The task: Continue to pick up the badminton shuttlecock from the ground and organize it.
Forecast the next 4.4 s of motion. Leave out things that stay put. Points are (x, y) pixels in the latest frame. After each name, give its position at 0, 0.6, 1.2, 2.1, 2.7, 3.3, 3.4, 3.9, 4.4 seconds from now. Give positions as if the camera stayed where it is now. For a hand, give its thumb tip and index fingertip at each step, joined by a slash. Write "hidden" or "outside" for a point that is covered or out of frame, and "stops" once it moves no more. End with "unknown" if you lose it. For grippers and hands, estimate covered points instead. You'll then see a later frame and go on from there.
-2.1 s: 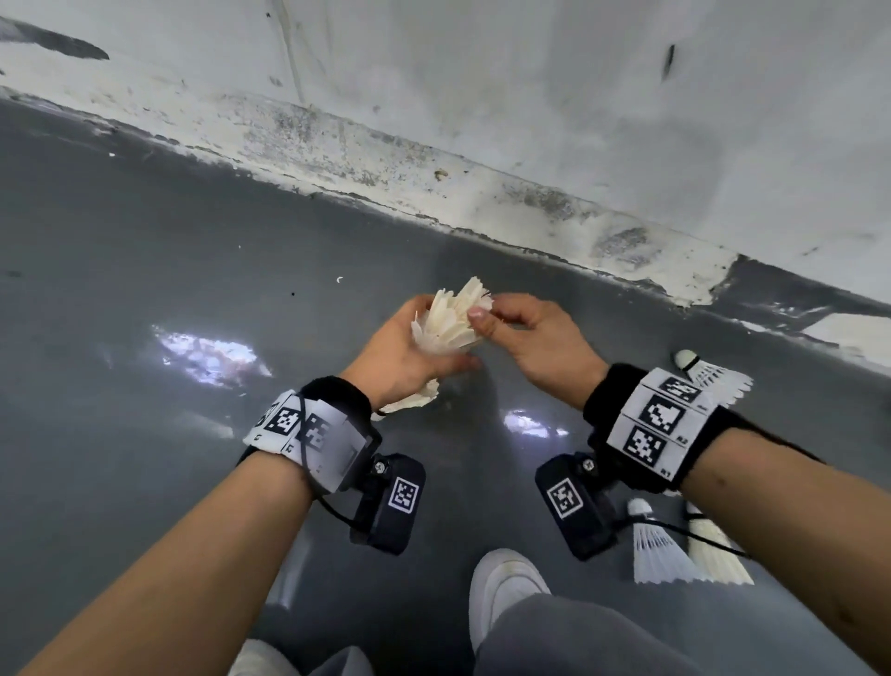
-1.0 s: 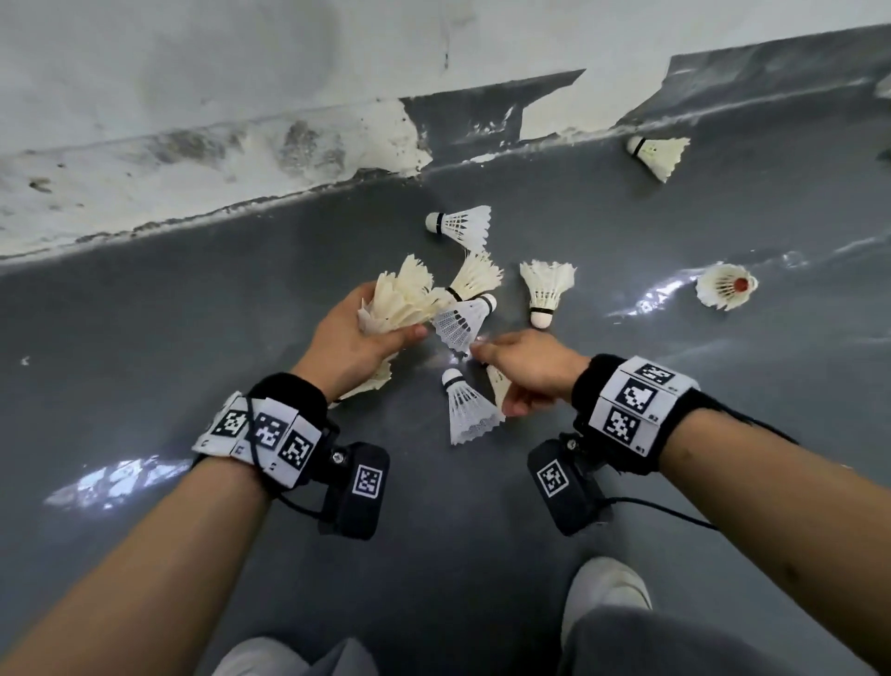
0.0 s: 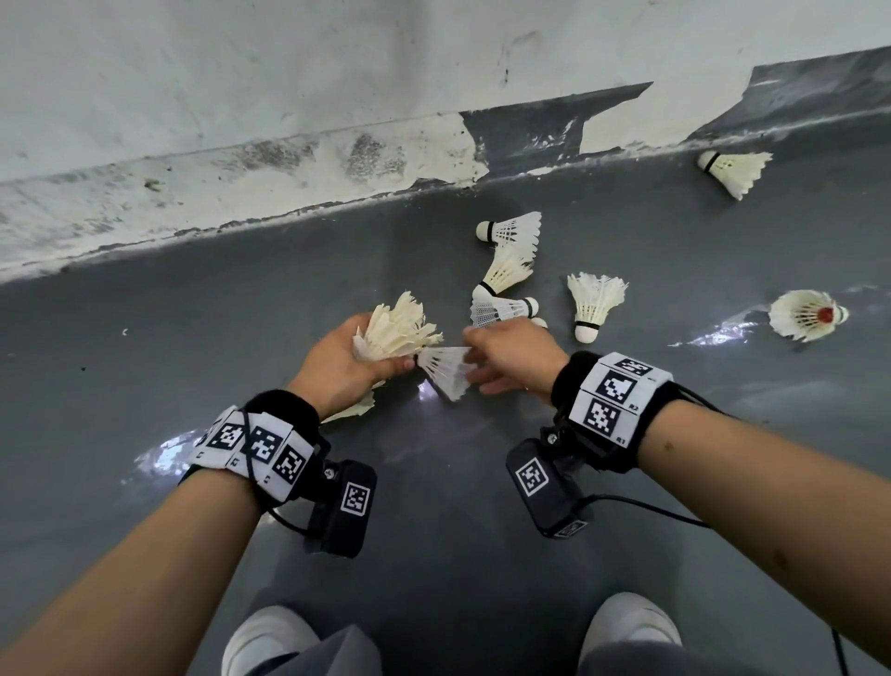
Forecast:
stack of cream feather shuttlecocks: (387, 344) (399, 351) (359, 321) (303, 330) (291, 318) (332, 321) (345, 322) (393, 321) (387, 317)
white plastic shuttlecock: (445, 369) (444, 295) (425, 292) (312, 283) (299, 262) (353, 274) (370, 278) (419, 281) (410, 268)
white plastic shuttlecock: (500, 309) (500, 309) (500, 309) (500, 309) (500, 309) (456, 246) (461, 226) (441, 264) (442, 251)
left hand: (414, 360)/(390, 326) (429, 376)/(406, 322) (389, 335)/(362, 290) (333, 349)/(305, 303) (326, 332)/(289, 281) (360, 346)/(332, 291) (375, 349)/(349, 292) (423, 349)/(402, 292) (414, 345)/(391, 294)
right hand: (463, 328)/(464, 344) (439, 313)/(437, 279) (446, 309)/(440, 268) (388, 297)/(341, 250) (379, 388)/(390, 343) (476, 243)/(472, 206) (488, 234)/(480, 197) (450, 233)/(436, 203) (517, 230)/(485, 238)

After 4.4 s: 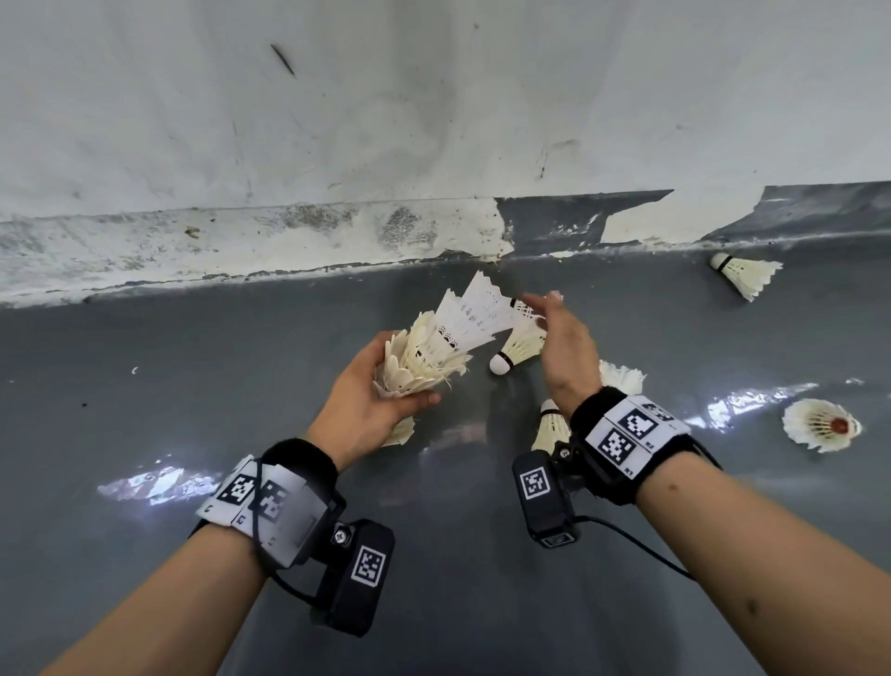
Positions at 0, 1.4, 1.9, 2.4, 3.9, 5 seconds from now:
stack of cream feather shuttlecocks: (416, 365) (429, 342) (473, 276) hidden hidden hidden
white plastic shuttlecock: (452, 325) (455, 310) (519, 249) hidden hidden hidden
white plastic shuttlecock: (480, 308) (467, 285) (624, 22) hidden hidden hidden
frayed cream feather shuttlecock: (519, 347) (489, 286) (586, 165) hidden hidden hidden
left hand: (440, 397)/(424, 343) (420, 413)/(385, 337) (430, 370)/(409, 297) unknown
right hand: (551, 292)/(517, 295) (467, 300)/(491, 287) (549, 192)/(545, 220) unknown

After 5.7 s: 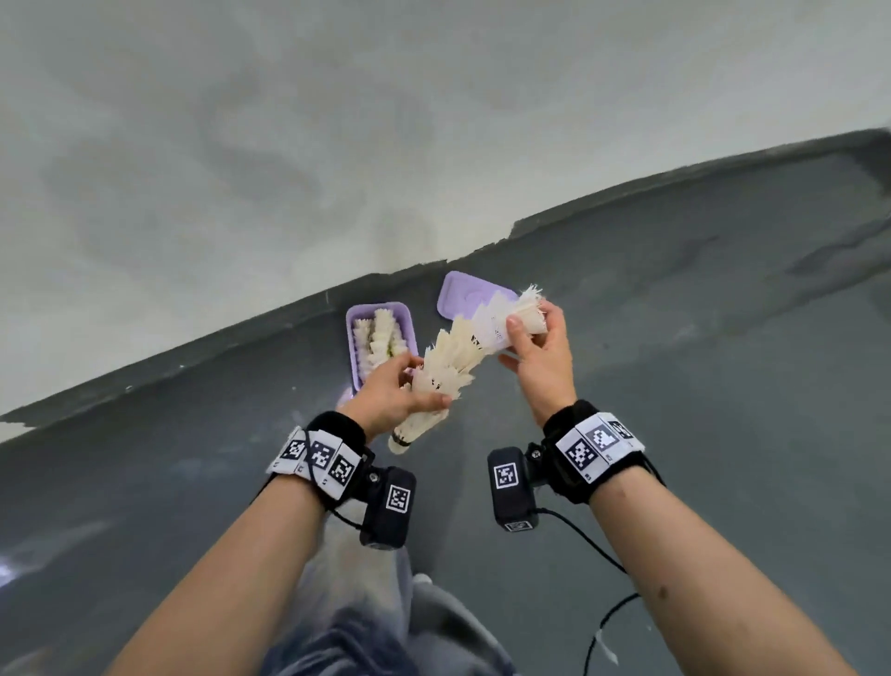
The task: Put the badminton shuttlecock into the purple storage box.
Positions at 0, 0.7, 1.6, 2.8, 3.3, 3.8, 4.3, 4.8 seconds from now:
stack of cream feather shuttlecocks: (457, 355) (398, 304) (400, 342) (393, 324) (393, 324) hidden hidden hidden
white plastic shuttlecock: (487, 328) (409, 294) (399, 331) hidden hidden hidden hidden hidden
white plastic shuttlecock: (505, 318) (413, 287) (399, 325) hidden hidden hidden hidden hidden
frayed cream feather shuttlecock: (528, 309) (416, 277) (400, 319) hidden hidden hidden hidden hidden
left hand: (450, 396)/(431, 365) (406, 330)/(388, 326) (410, 354)/(389, 354) (372, 331)/(372, 329) (156, 226)/(151, 219) outside unknown
right hand: (507, 316)/(518, 302) (414, 284)/(414, 281) (399, 324)/(397, 308) (378, 309)/(381, 308) (199, 183)/(200, 196) outside unknown

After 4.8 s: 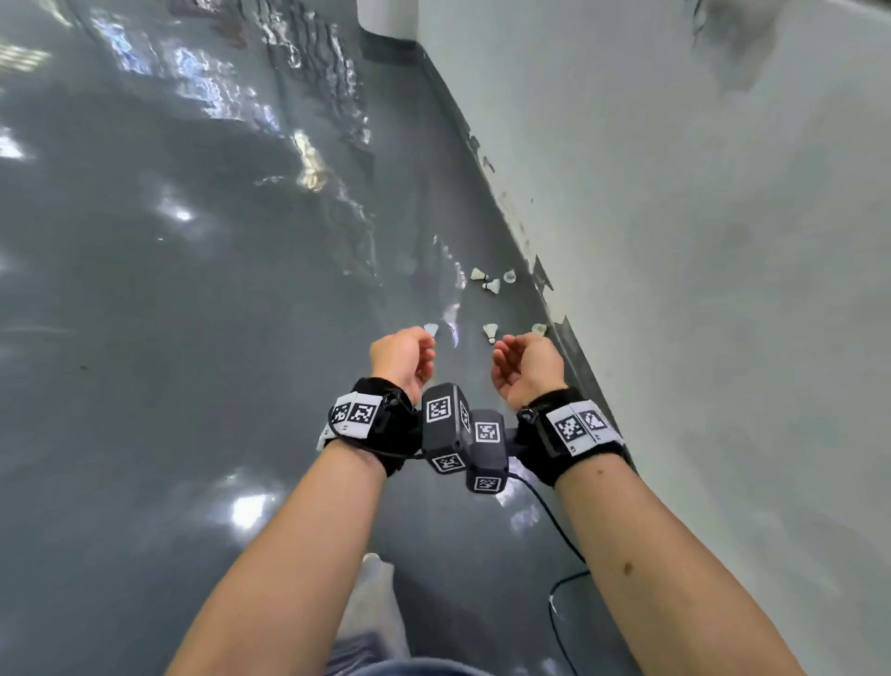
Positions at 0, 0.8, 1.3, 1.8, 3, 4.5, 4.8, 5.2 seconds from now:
feather shuttlecock with red dot inside: (490, 332) (490, 332) (490, 332) (490, 332) (490, 332) (490, 332) (490, 330) (481, 292)
white plastic shuttlecock with blue band: (430, 330) (430, 330) (430, 330) (430, 330) (430, 330) (473, 300) (471, 297) (466, 296)
left hand: (425, 331)/(425, 329) (421, 124)/(422, 125) (446, 140)/(449, 138) (456, 193)/(458, 188) (456, 302)/(456, 301) (469, 302)/(472, 298) (465, 299)/(472, 294) (461, 298)/(469, 294)
right hand: (506, 336)/(498, 330) (477, 132)/(472, 122) (494, 151)/(490, 143) (485, 229)/(483, 220) (449, 320)/(449, 316) (479, 313)/(485, 307) (480, 324)/(488, 321) (480, 288)/(476, 294)

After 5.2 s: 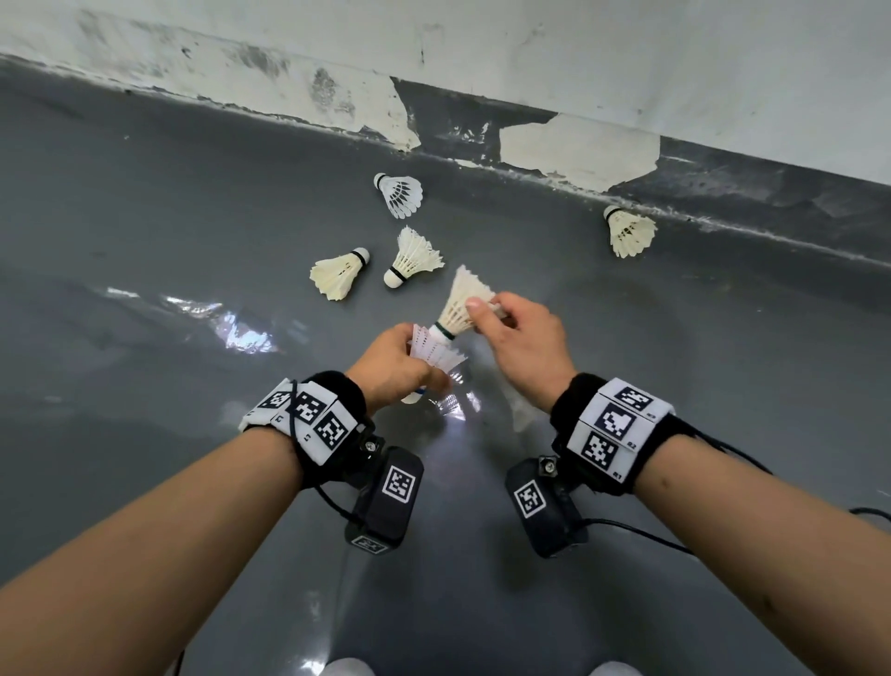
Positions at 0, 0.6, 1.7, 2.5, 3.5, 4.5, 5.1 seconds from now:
yellowish feather shuttlecock: (338, 273) (338, 273) hidden (344, 288) (346, 190) (447, 207) (554, 225)
white feather shuttlecock: (412, 258) (412, 259) (325, 255) (306, 228) (346, 225) (447, 237) (532, 250)
white shuttlecock with black stripes: (398, 194) (398, 194) (398, 194) (398, 194) (389, 193) (503, 193) (579, 231)
feather shuttlecock with red dot inside: (464, 302) (356, 297) (318, 261) (286, 227) hidden hidden hidden
white plastic shuttlecock with blue band: (433, 358) (294, 270) (293, 219) (142, 106) (159, 55) (242, 55) (571, 19)
left hand: (448, 385)/(438, 345) (381, 314)/(353, 283) (373, 260)/(323, 202) (300, 221)/(261, 177) (342, 215)/(325, 173) (434, 234)/(423, 186) (552, 253)/(549, 213)
right hand: (479, 298)/(482, 325) (408, 248)/(414, 232) (348, 214)/(334, 227) (351, 283)/(324, 249) (354, 146)/(348, 152) (476, 171)/(465, 143) (609, 195)/(621, 181)

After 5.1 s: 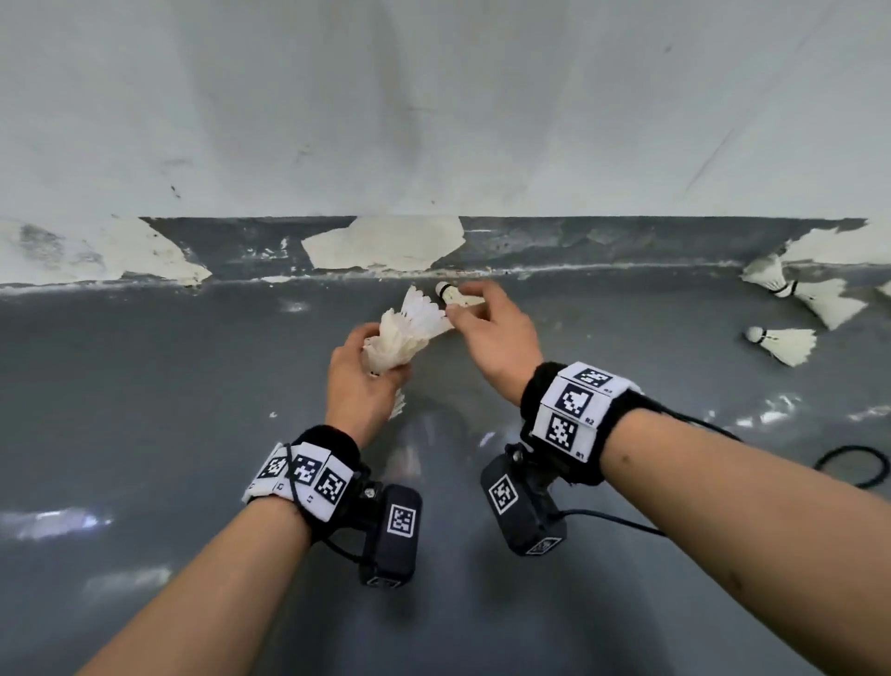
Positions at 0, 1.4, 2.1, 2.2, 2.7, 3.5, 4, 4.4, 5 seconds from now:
yellowish feather shuttlecock: (401, 332) (562, 293) (740, 273) (748, 275) (728, 281) (752, 309) outside hidden hidden
white feather shuttlecock: (386, 347) (544, 304) (731, 283) (739, 285) (719, 286) (741, 314) (883, 229) hidden hidden
white shuttlecock with black stripes: (423, 315) (537, 285) (700, 267) (712, 273) (705, 285) (735, 317) (830, 263) outside hidden
white plastic shuttlecock with blue band: (395, 404) (532, 366) (716, 328) (724, 327) (706, 320) (719, 348) (847, 264) hidden hidden
cream feather shuttlecock: (458, 295) (545, 271) (689, 255) (704, 262) (705, 281) (734, 317) (807, 273) outside hidden
cream feather shuttlecock: (782, 344) (782, 344) (782, 344) (782, 344) (783, 332) (841, 283) outside hidden hidden
left hand: (412, 369)/(394, 331) (563, 332)/(549, 289) (754, 303)/(744, 271) (760, 302)/(753, 272) (736, 304)/(738, 278) (768, 334)/(755, 309) (874, 279)/(861, 246) unknown
right hand: (447, 308)/(451, 287) (646, 257)/(647, 238) (836, 280)/(845, 249) (832, 308)/(837, 281) (777, 339)/(782, 328) (852, 298)/(868, 269) outside unknown

